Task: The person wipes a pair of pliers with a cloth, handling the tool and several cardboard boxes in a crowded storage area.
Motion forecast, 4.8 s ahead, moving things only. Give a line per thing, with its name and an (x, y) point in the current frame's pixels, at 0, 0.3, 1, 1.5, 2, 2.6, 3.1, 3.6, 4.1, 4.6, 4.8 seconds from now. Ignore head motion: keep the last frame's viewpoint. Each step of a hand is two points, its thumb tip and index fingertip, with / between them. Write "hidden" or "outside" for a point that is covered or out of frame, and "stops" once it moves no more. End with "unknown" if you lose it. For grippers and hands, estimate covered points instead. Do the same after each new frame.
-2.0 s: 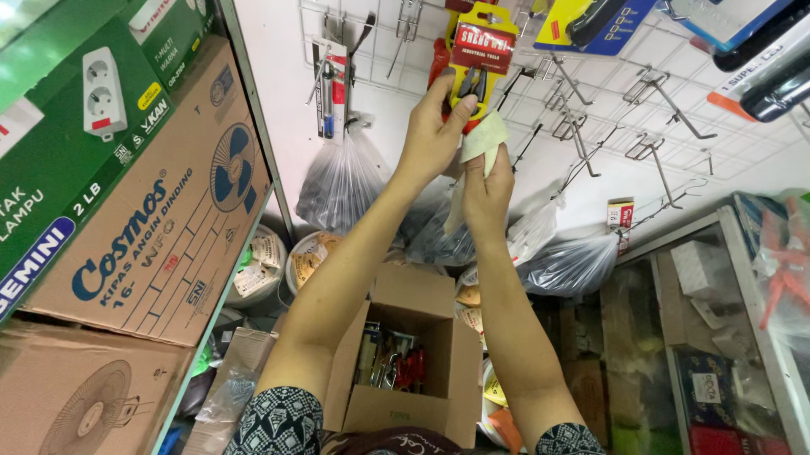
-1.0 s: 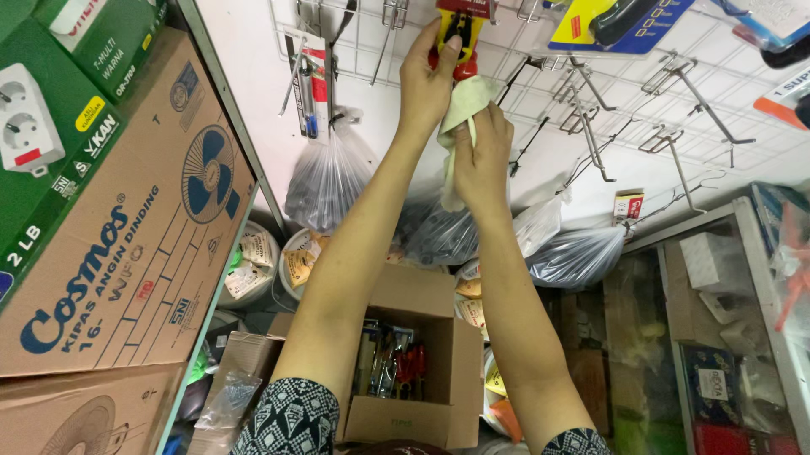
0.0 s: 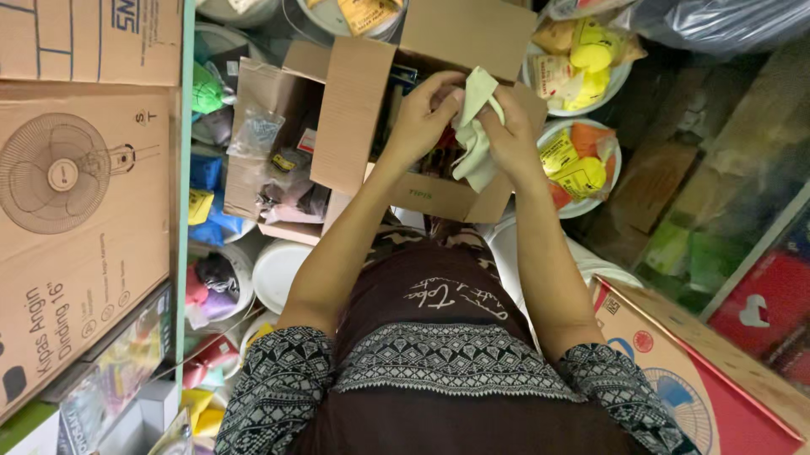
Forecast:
pale green cloth: (476, 124) (457, 149) (451, 130) (447, 137) (461, 137) (474, 158) (561, 148) (682, 147) (643, 108) (648, 58) (736, 83)
red-handled pliers on yellow card: hidden hidden hidden hidden (435, 142) (452, 124) (480, 36) (527, 63) (568, 125) (556, 159) (551, 146)
left hand: (460, 96)/(461, 80) (428, 150)/(425, 140) (439, 144)/(438, 143) (440, 142)/(435, 141) (430, 118)/(435, 133) (470, 138)/(467, 111) (495, 28)/(509, 9) (540, 71)/(553, 59) (582, 150)/(589, 121) (581, 181)/(582, 150) (572, 162)/(576, 128)
right hand: (482, 113)/(479, 90) (461, 157)/(461, 146) (441, 134)/(458, 112) (445, 143)/(457, 128) (470, 112)/(465, 108) (485, 133)/(471, 129) (598, 126)/(548, 85) (730, 175)/(746, 93) (683, 78)/(698, 32) (639, 62)/(645, 40) (792, 93)/(784, 28)

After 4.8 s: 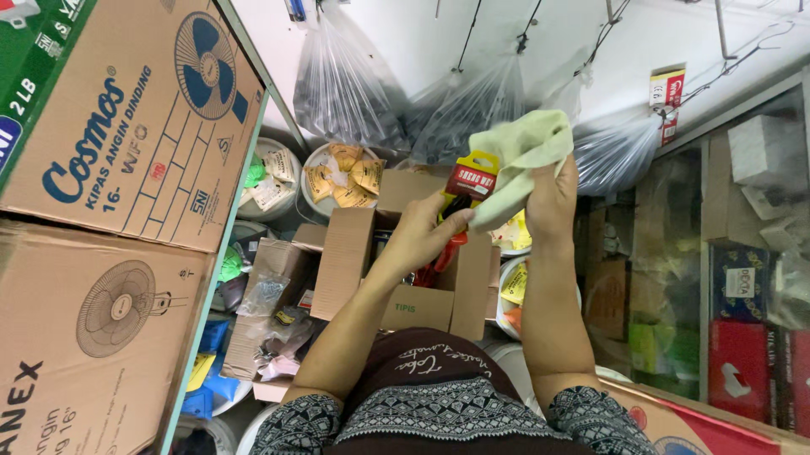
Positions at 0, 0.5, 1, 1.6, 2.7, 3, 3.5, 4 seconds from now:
pale green cloth: (521, 154) (542, 186) (484, 177) (482, 176) (480, 183) (488, 182) (457, 192) (462, 203)
red-handled pliers on yellow card: (458, 209) (448, 183) (467, 177) (458, 161) (455, 168) (453, 171) (437, 163) (446, 167)
left hand: (471, 213)/(469, 199) (448, 175)/(459, 181) (451, 202)/(465, 168) (445, 175)/(459, 157) (450, 199)/(463, 167) (445, 199)/(462, 173) (432, 174)/(449, 170) (441, 175)/(467, 165)
right hand: (538, 148)/(530, 133) (535, 193)/(556, 167) (473, 183)/(486, 164) (472, 189)/(481, 169) (469, 194)/(476, 170) (481, 177)/(487, 160) (454, 211)/(458, 183) (456, 200)/(458, 196)

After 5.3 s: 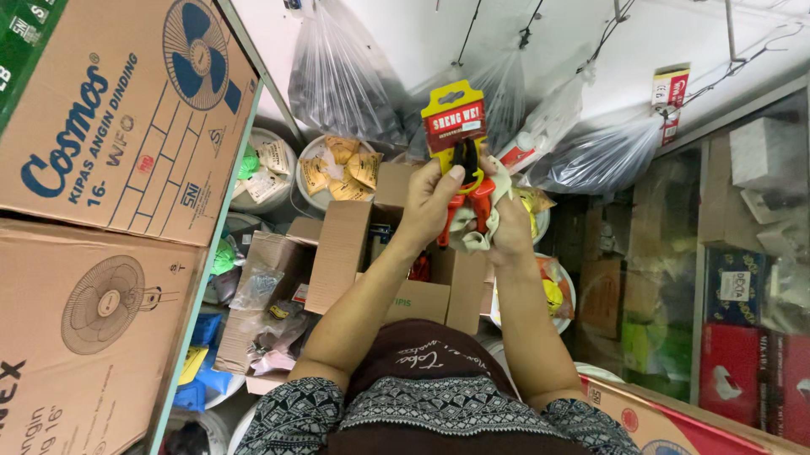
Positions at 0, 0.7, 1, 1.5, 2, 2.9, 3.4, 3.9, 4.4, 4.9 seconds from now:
pale green cloth: (483, 215) (465, 199) (464, 202) (474, 193) (478, 164) (488, 181) (508, 185) (478, 202) (483, 195) (479, 195)
red-handled pliers on yellow card: (463, 162) (437, 151) (436, 162) (460, 159) (441, 159) (484, 199) (426, 161) (435, 170) (446, 194) (448, 188)
left hand: (460, 169)/(480, 154) (459, 162)/(436, 134) (458, 160)/(438, 138) (468, 167)/(464, 153) (451, 155)/(448, 152) (478, 200)/(479, 183) (425, 155)/(432, 154) (450, 161)/(453, 135) (468, 191)/(471, 164) (463, 196)/(480, 157)
right hand: (498, 173)/(477, 155) (457, 214)/(466, 174) (459, 200)/(460, 181) (468, 203)/(472, 176) (458, 184)/(473, 177) (485, 188)/(477, 178) (516, 193)/(516, 166) (476, 202)/(465, 190) (478, 201)/(482, 180) (478, 197)/(482, 166)

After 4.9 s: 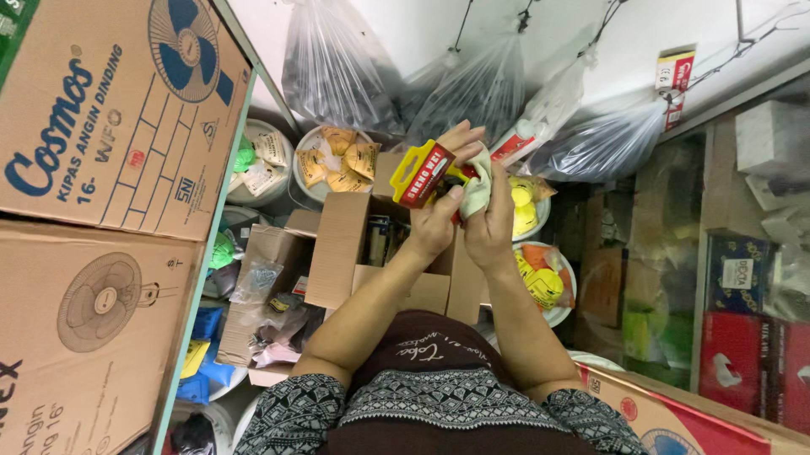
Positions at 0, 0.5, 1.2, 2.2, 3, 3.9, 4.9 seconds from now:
pale green cloth: (476, 187) (493, 213) (511, 156) (475, 38) (478, 42) (467, 3) (506, 269)
red-handled pliers on yellow card: (444, 181) (460, 189) (478, 93) outside outside outside hidden
left hand: (460, 188)/(477, 148) (472, 201)/(500, 172) (469, 125)/(465, 94) outside outside outside (384, 250)/(384, 244)
right hand: (475, 189)/(479, 157) (518, 179)/(496, 164) (540, 146)/(527, 122) outside (496, 1)/outside outside (520, 243)/(500, 230)

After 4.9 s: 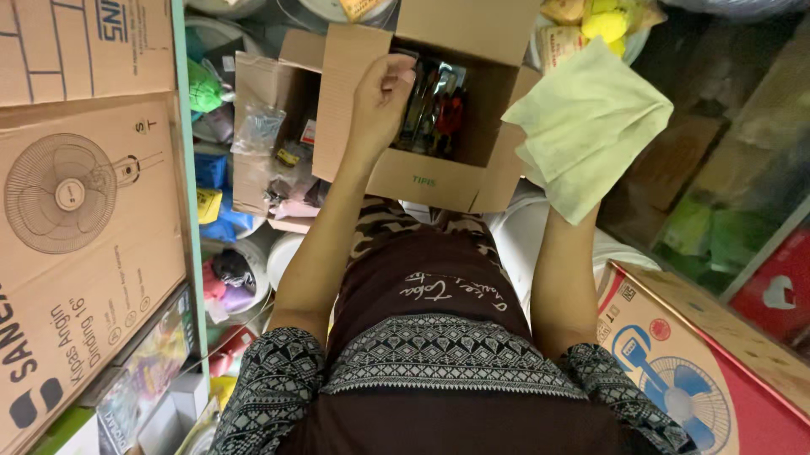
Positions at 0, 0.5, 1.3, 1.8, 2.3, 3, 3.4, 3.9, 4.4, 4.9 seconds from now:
pale green cloth: (587, 124) (487, 140) (440, 180) (442, 142) (456, 111) (587, 124) (608, 131) (671, 164) (765, 123) (707, 137)
red-handled pliers on yellow card: (449, 120) (449, 120) (449, 120) (449, 120) (439, 118) (455, 110) (569, 49) (582, 141) (560, 152) (586, 123)
left hand: (412, 75)/(413, 63) (419, 173)/(410, 176) (431, 135)/(429, 133) (457, 97)/(447, 90) (439, 102)/(439, 96) (416, 70)/(428, 74) (462, 51)/(483, 20) (547, 236)/(520, 174) (564, 222)/(542, 181) (544, 207)/(533, 176)
right hand: (627, 87)/(601, 55) (515, 113)/(494, 108) (431, 165)/(440, 148) (441, 137)/(448, 122) (455, 121)/(460, 97) (635, 137)/(627, 100) (673, 116)/(722, 52) (760, 132)/(804, 39) (719, 148)/(805, 111) (782, 92)/outside

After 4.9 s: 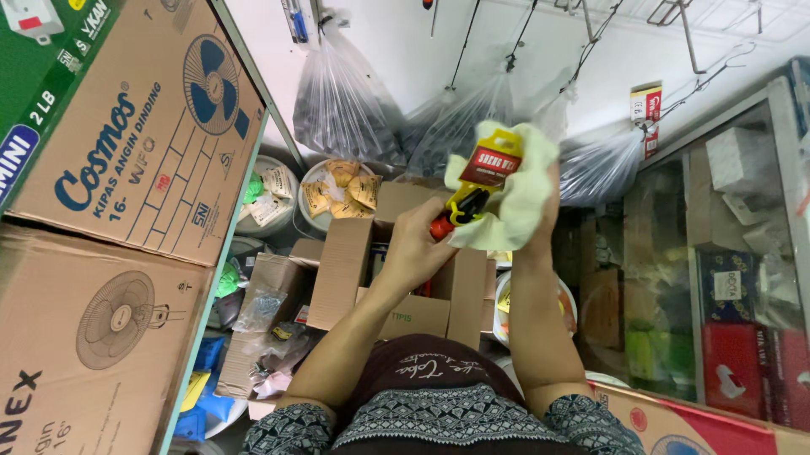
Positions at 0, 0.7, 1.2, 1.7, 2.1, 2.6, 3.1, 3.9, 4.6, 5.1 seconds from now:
pale green cloth: (520, 196) (477, 187) (480, 191) (521, 199) (486, 193) (496, 195) (496, 186) (474, 198) (474, 232) (503, 199)
red-handled pliers on yellow card: (471, 201) (463, 176) (461, 180) (461, 174) (473, 181) (468, 196) (458, 189) (450, 177) (468, 186) (444, 168)
left hand: (462, 230)/(451, 215) (454, 215)/(452, 182) (456, 209)/(453, 185) (467, 204)/(461, 186) (460, 216)/(462, 177) (467, 214)/(458, 181) (464, 213)/(456, 186) (451, 193)/(452, 190) (462, 200)/(451, 178) (442, 183)/(448, 186)
right hand: (525, 169)/(531, 137) (463, 183)/(482, 156) (473, 192)/(489, 165) (486, 192)/(518, 172) (482, 204)/(498, 159) (497, 190)/(498, 166) (502, 188)/(506, 163) (466, 197)/(465, 179) (487, 193)/(477, 173) (516, 193)/(505, 171)

